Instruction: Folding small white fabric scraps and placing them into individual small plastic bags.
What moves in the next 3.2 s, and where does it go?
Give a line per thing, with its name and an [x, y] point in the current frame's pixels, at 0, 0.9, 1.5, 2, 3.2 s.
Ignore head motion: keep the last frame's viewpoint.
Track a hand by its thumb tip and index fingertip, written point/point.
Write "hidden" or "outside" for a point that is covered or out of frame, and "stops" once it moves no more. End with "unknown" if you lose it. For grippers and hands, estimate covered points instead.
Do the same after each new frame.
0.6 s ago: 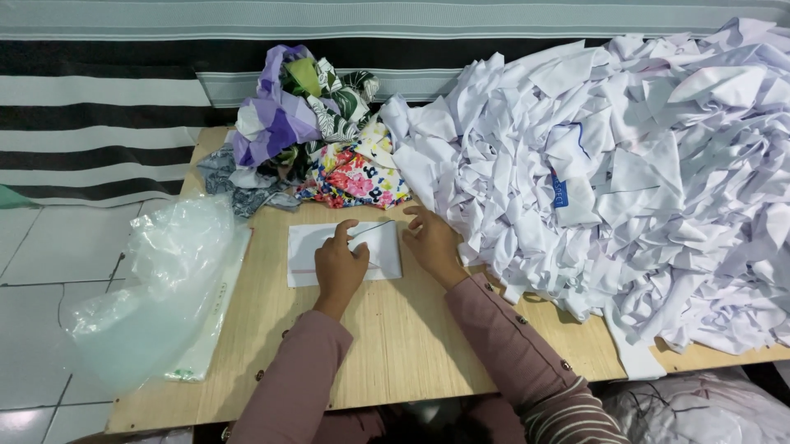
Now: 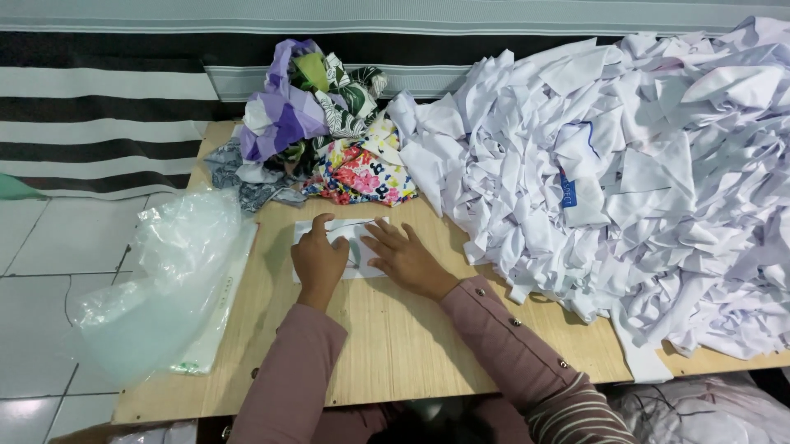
small white fabric scrap: [349, 249] [352, 248] [371, 240] stops
left hand: [338, 241]/[329, 219] [325, 242]/[316, 236] [376, 236]/[373, 231] [382, 251]/[377, 221] [356, 274]/[363, 262]
right hand: [366, 259]/[360, 237] [358, 287]/[354, 245] [386, 251]/[376, 228] [384, 223]/[389, 226] [375, 274]/[375, 253]

